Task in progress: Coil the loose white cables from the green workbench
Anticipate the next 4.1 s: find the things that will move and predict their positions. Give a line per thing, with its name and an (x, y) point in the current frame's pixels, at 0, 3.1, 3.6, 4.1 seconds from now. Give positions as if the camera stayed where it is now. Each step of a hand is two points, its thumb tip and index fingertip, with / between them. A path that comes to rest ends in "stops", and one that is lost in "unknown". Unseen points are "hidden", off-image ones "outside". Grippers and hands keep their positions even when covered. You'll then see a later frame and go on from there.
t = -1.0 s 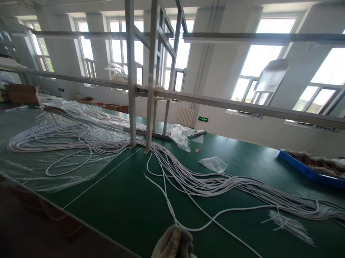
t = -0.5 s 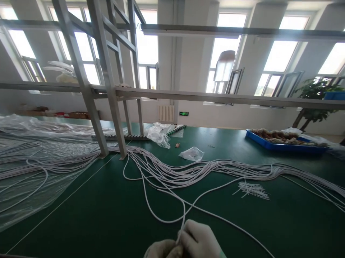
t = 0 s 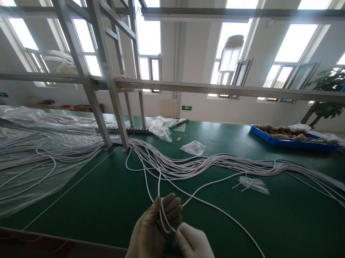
white cable: (164, 221) (154, 217) (155, 212) (168, 236)
left hand: (164, 199)/(172, 200) (154, 205)/(160, 204) (153, 216)/(161, 193) (172, 234)/(175, 231)

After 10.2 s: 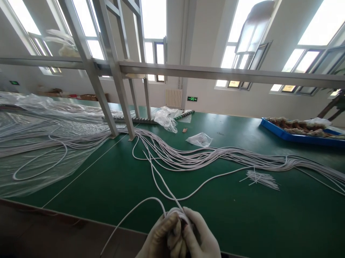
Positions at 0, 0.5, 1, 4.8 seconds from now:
white cable: (175, 217) (180, 224) (185, 229) (193, 209)

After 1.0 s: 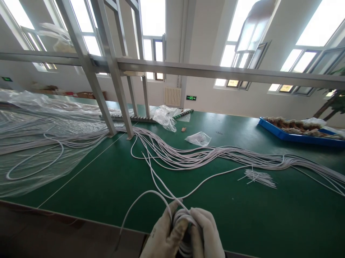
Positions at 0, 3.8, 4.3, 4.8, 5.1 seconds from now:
white cable: (184, 228) (192, 208) (195, 208) (200, 207) (203, 209)
white twist tie: hidden hidden hidden (215, 192) (209, 200)
left hand: (186, 218)/(185, 207) (184, 198)/(186, 188) unknown

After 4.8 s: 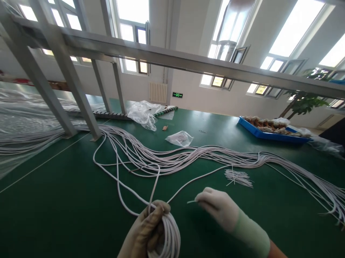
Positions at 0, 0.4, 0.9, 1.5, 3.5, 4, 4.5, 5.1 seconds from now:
white twist tie: (193, 202) (185, 214) (169, 239) (181, 218) (173, 220) (176, 224) (179, 228) (176, 222)
left hand: (161, 205)/(166, 211) (166, 205)/(170, 213) (171, 206)/(171, 208) (171, 208)/(172, 205) (165, 220)/(170, 216) (180, 229)/(181, 224) (174, 229)/(175, 208) (173, 220)/(170, 204)
right hand: (203, 201)/(196, 202) (182, 223)/(175, 227) (169, 239)/(171, 200) (174, 225)/(169, 206) (178, 221)/(174, 219) (178, 220)/(184, 230) (182, 225)/(179, 231) (180, 221)/(175, 221)

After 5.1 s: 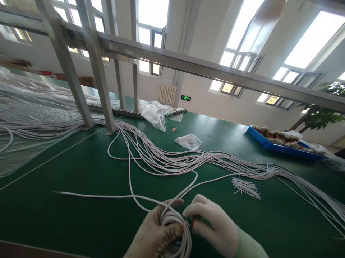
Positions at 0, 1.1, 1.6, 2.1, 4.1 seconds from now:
white cable: (179, 231) hidden hidden (181, 224) (176, 220)
white twist tie: (187, 221) hidden hidden (188, 212) hidden
right hand: (191, 220)/(185, 221) (187, 222)/(192, 231) (184, 230)/(186, 228) (194, 205)/(189, 211) (183, 221)/(182, 208)

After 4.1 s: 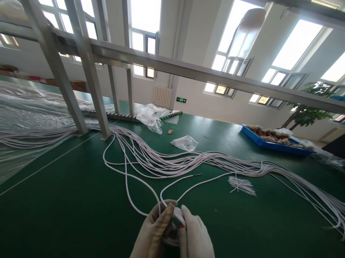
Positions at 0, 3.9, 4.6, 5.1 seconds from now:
white cable: (175, 222) (174, 240) (176, 241) (176, 237)
white twist tie: hidden (184, 228) (169, 246) (180, 220)
left hand: (172, 202)/(173, 205) (169, 212)/(174, 218) (171, 211)/(177, 222) (173, 213)/(174, 218)
right hand: (182, 223)/(180, 210) (189, 224)/(182, 227) (182, 229)/(179, 232) (189, 219)/(185, 200)

